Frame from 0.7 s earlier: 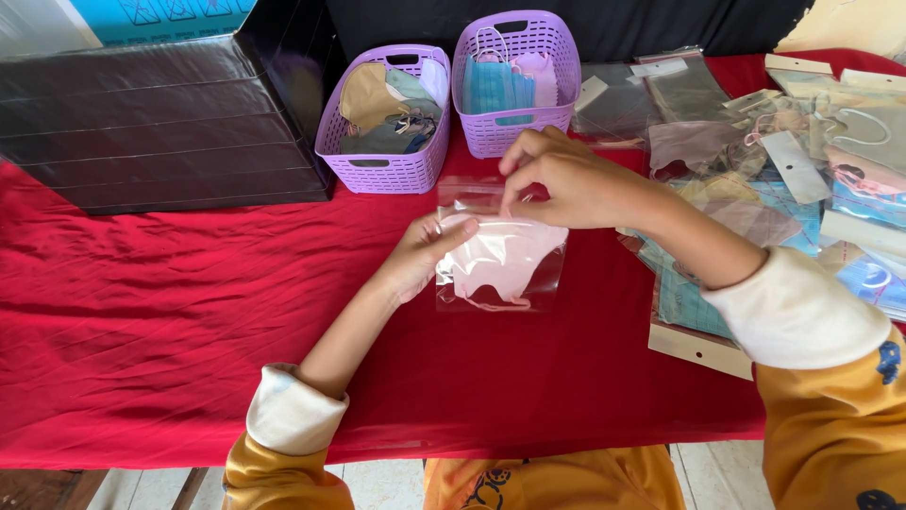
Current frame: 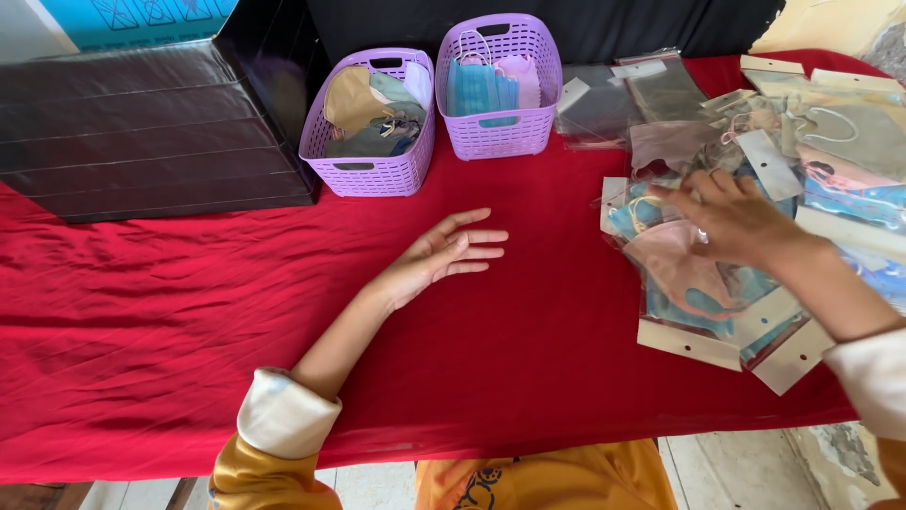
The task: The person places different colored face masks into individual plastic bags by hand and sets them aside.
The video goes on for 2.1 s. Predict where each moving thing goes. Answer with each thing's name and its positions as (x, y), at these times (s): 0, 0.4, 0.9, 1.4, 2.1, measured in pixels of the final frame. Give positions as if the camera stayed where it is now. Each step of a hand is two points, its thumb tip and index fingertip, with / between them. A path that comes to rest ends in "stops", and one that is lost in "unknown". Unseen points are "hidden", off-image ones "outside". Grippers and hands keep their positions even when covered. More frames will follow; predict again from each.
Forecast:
pink face mask in clear plastic bag: (685, 261) (698, 241) stops
dark grey face mask: (362, 142) (362, 142) hidden hidden (447, 155)
left hand: (466, 240)/(491, 214) (459, 225)/(479, 208) (381, 106)/(375, 101) (368, 148)/(363, 142) (442, 177)/(439, 169)
right hand: (706, 246)/(648, 186) (513, 215)/(498, 187) (478, 223)/(477, 214) (479, 222)/(477, 216) (573, 163)/(577, 126)

